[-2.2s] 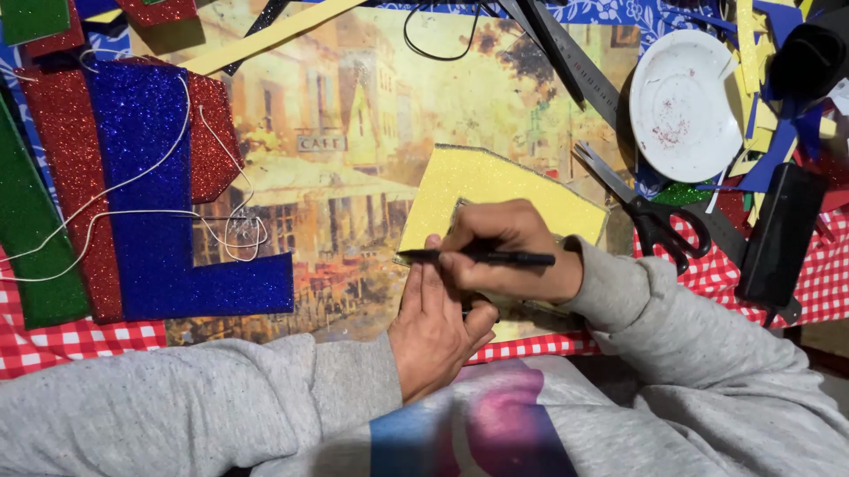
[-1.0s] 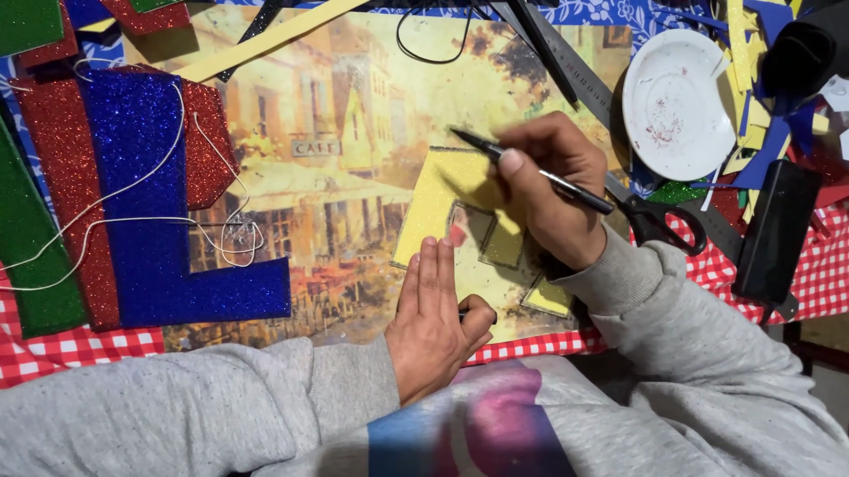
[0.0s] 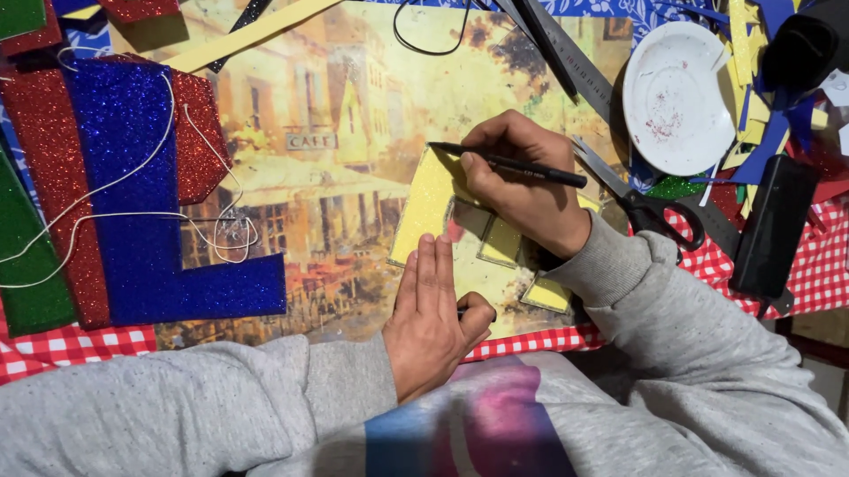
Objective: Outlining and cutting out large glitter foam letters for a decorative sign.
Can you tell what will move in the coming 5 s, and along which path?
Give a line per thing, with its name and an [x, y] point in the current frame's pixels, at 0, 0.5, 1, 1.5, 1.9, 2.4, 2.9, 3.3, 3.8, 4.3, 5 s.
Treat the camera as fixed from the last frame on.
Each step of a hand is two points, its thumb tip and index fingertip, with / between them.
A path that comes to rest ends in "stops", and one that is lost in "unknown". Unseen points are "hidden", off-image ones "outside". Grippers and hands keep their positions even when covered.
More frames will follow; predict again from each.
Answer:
black marker pen: [508, 163] [506, 162] [497, 186] [493, 202] [495, 189] [503, 191] [489, 210] [487, 210] [494, 191] [485, 226] [483, 227]
right hand: [467, 160]/[472, 149] [465, 161]/[469, 147] [454, 192]/[452, 182] [451, 207]/[452, 193] [452, 192]/[452, 180] [461, 181]/[452, 171] [446, 210]/[456, 208] [445, 203]/[457, 206] [451, 189]/[458, 189] [443, 228]/[455, 224] [442, 234]/[451, 227]

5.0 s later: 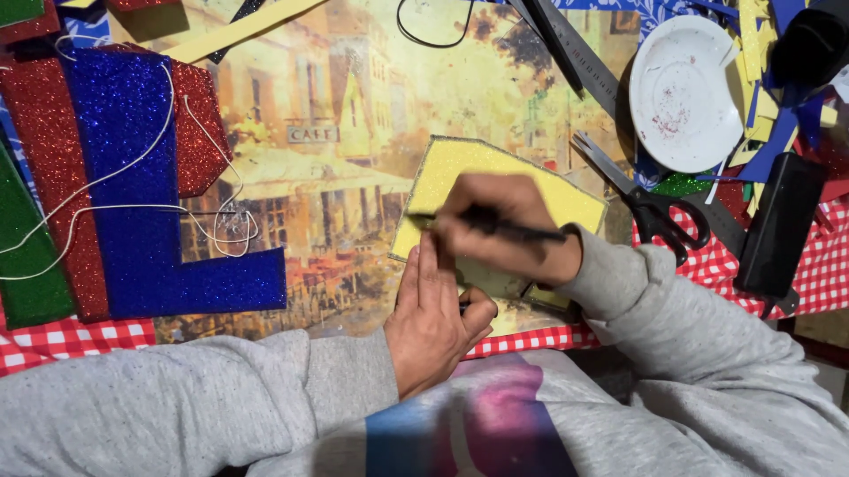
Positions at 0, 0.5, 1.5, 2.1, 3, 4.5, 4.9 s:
black marker pen: [487, 225] [510, 192] [480, 223] [466, 243] [474, 235] outside outside
black marker cap: [464, 306] [472, 304] [472, 303] [470, 301] [470, 300] [479, 390] [502, 408]
yellow glitter foam letter E: [504, 164] [464, 152] [531, 158] stops
left hand: [487, 325]/[464, 298] [485, 323]/[454, 290] [487, 327]/[457, 297] [485, 327]/[458, 299] [484, 326]/[455, 296] [500, 337]/[450, 358] [497, 367]/[476, 369]
right hand: [445, 232]/[455, 225] [465, 189]/[475, 190] [439, 222]/[448, 219] [427, 248]/[437, 238] [432, 234]/[441, 224] [628, 363]/[611, 347] [561, 402]/[555, 384]

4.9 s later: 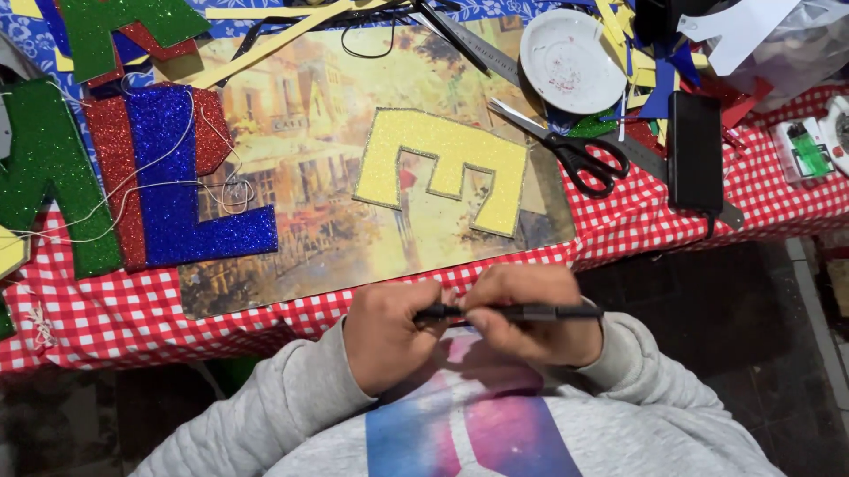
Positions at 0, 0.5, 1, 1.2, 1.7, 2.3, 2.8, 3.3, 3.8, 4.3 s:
black marker pen: [524, 313] [564, 217] [506, 46] [605, 125] [619, 205] [587, 184] [479, 94] [474, 103] stops
black marker cap: [431, 314] [503, 244] [537, 155] [547, 130] [557, 194] [528, 174] [456, 75] stops
yellow glitter foam letter E: [451, 147] [451, 147] [462, 140] [437, 136] [377, 140] [387, 175] [324, 223] [324, 223] [324, 223] [381, 180]
needle with white thread: [227, 184] [227, 184] [227, 184] [227, 184] [227, 184] [227, 184] [227, 184] [234, 184] [313, 127] [637, 331]
left hand: [447, 315]/[428, 315] [444, 276]/[426, 233] [420, 149]/[429, 100] [388, 143]/[399, 103] [350, 205]/[318, 171] [373, 242]/[337, 201] [231, 223]/[223, 216] [237, 192]/[226, 179] [336, 145]/[321, 111] [404, 106]/[400, 78]
right hand: [484, 311]/[479, 301] [556, 204]/[540, 213] [481, 71]/[496, 59] [591, 115]/[625, 96] [596, 199]/[598, 193] [560, 190]/[563, 177] [457, 105]/[478, 85] [312, 192]/[318, 183] [333, 131]/[320, 97] [728, 300]/[732, 320]

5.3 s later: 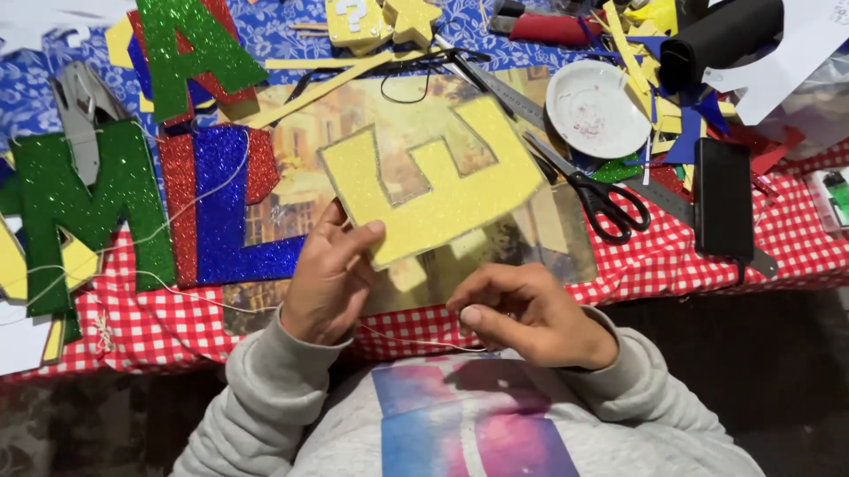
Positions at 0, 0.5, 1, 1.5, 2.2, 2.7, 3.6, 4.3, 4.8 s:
yellow glitter foam letter E: [448, 203] [469, 199] [485, 199] [462, 192] [423, 241] [417, 238] [435, 225] [451, 226] [424, 248]
needle with white thread: [459, 315] [423, 289] [422, 289] [492, 304] [528, 259] [525, 261] [526, 241] [519, 246] [511, 273]
left hand: [377, 222]/[376, 185] [394, 242]/[376, 218] [405, 253]/[381, 240] [385, 233]/[362, 219] [329, 243]/[318, 218] [323, 239]/[309, 217] [344, 235]/[329, 218] [360, 233]/[360, 218] [370, 231]/[361, 206]
right hand: [468, 314]/[458, 308] [436, 313]/[432, 307] [430, 310]/[428, 306] [520, 272]/[506, 270] [531, 240]/[589, 230] [530, 238]/[588, 230] [532, 223]/[583, 212] [544, 219]/[586, 206] [506, 262]/[515, 218]

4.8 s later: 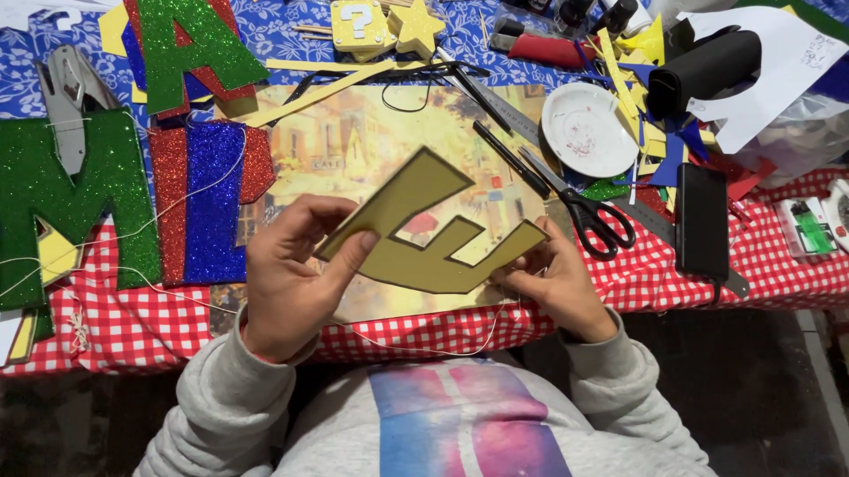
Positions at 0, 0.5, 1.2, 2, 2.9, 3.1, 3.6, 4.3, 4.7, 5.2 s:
yellow glitter foam letter E: [424, 262] [410, 267] [398, 282] [351, 247] [328, 249] [327, 257] stops
black-handled scissors: [566, 195] [566, 195] [566, 195] [576, 193] [508, 274] [503, 286] [485, 305] stops
needle with white thread: [505, 289] [504, 303] [507, 278] [490, 198] stops
left hand: [373, 244]/[364, 220] [356, 227]/[333, 188] [432, 244]/[438, 215] [399, 195]/[411, 176] [393, 213]/[397, 210] [390, 216]/[394, 213] [391, 227]/[399, 217] stops
right hand: [500, 278]/[509, 236] [486, 287]/[492, 237] [510, 254]/[561, 235] [582, 211]/[590, 192] [524, 332]/[513, 285] [519, 351]/[489, 305] [516, 372]/[471, 324] [513, 370]/[473, 323] [519, 367]/[474, 325] [507, 371]/[474, 325]

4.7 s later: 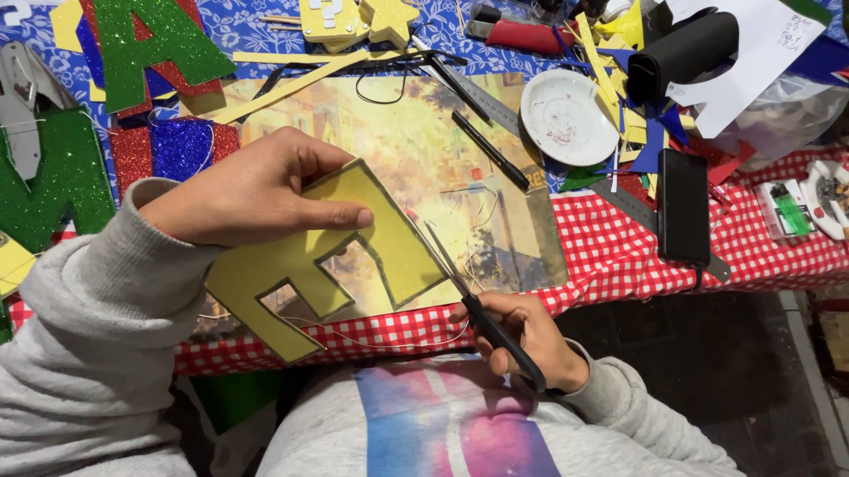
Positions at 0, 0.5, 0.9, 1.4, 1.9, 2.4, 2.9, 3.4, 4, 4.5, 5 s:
yellow glitter foam letter E: [293, 262] [291, 264] [291, 264] [298, 268] [305, 276] [312, 282] [321, 288] [323, 294] [324, 296] [329, 299] [332, 303]
left hand: [367, 222]/[373, 214] [363, 223]/[369, 214] [364, 225]/[371, 214] [373, 230]/[376, 223] [381, 241]/[389, 229] [388, 245]/[390, 235] [398, 255]/[406, 244] [399, 262]/[409, 251] [400, 265]/[412, 253] [405, 270]/[416, 256] [409, 273]/[418, 258]
right hand: [501, 364]/[457, 322] [490, 368]/[456, 321] [469, 367]/[460, 326] [463, 351]/[461, 332] [463, 345]/[462, 334] [461, 343]/[459, 332] [458, 340]/[459, 329] [455, 338]/[456, 331] [457, 338]/[446, 318] [454, 342]/[449, 332] [465, 340]/[447, 328]

